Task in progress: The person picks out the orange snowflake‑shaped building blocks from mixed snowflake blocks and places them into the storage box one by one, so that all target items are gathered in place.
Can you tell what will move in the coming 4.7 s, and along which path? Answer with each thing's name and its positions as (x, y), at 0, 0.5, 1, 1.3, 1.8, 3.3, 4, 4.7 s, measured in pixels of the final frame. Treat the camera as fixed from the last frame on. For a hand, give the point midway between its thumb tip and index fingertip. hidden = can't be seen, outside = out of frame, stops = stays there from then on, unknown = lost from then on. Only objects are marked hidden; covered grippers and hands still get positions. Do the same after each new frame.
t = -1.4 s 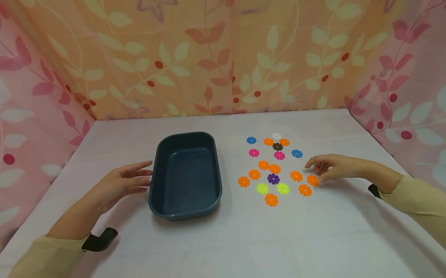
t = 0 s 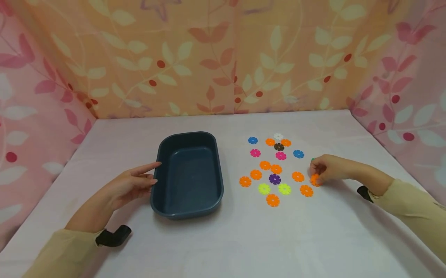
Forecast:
orange snowflake block: (316, 180) (309, 177) (293, 168) (281, 164) (262, 162) (199, 169) (179, 195) (176, 201)
left hand: (156, 171) (157, 171) (158, 171) (158, 170) (157, 171) (159, 154) stops
right hand: (314, 181) (307, 175) (292, 161) (279, 157) (259, 156) (197, 163) (177, 187) (176, 188)

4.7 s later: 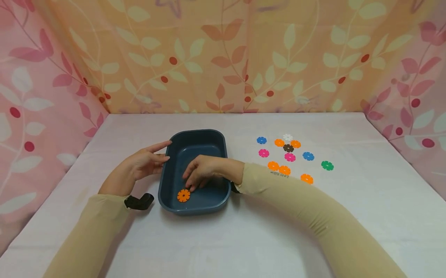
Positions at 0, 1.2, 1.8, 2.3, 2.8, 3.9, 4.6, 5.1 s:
right hand: (183, 184) (201, 158) (236, 159) (249, 178) (250, 182) (252, 182) (251, 179) (248, 171)

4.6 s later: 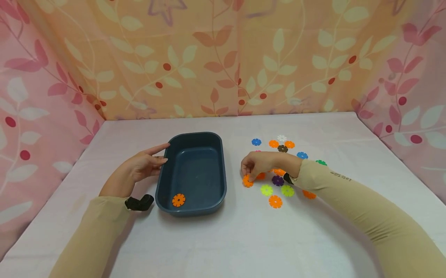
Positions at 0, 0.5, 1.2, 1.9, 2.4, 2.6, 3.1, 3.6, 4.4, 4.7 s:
orange snowflake block: (248, 181) (245, 175) (241, 162) (220, 159) (206, 162) (203, 163) (194, 168) (186, 175) (189, 183) (188, 183)
right hand: (247, 180) (243, 173) (239, 157) (220, 153) (207, 157) (203, 158) (194, 163) (187, 170) (188, 178) (189, 173)

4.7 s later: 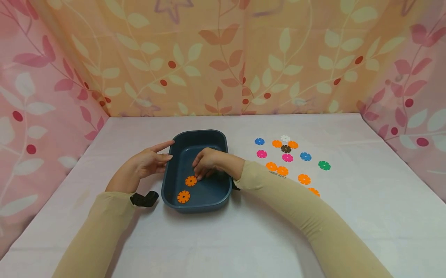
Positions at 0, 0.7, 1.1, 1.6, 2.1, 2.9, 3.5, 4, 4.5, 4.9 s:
right hand: (191, 171) (187, 171) (186, 161) (202, 152) (230, 147) (259, 160) (262, 172) stops

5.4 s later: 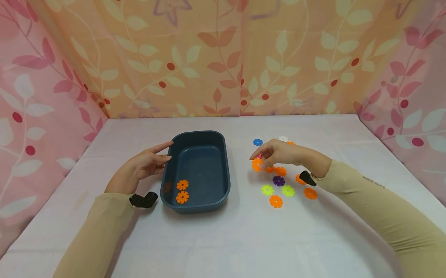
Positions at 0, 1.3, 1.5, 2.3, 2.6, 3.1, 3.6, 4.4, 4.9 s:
orange snowflake block: (258, 164) (214, 153) (207, 155) (191, 161) (189, 168) (190, 173) (185, 173) stops
right hand: (256, 165) (214, 150) (208, 152) (190, 160) (188, 165) (193, 164) (193, 160) (202, 143) (233, 143)

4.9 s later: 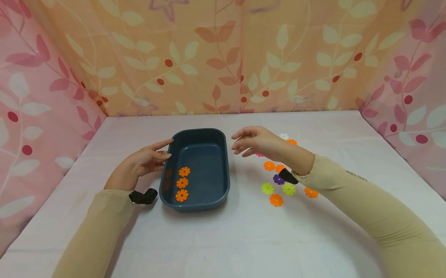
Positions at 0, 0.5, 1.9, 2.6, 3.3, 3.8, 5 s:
orange snowflake block: (277, 200) (277, 200) (277, 199) (278, 192) (254, 173) (232, 158) (192, 152)
right hand: (233, 141) (264, 176) (275, 202) (275, 190) (251, 168) (231, 154) (192, 149)

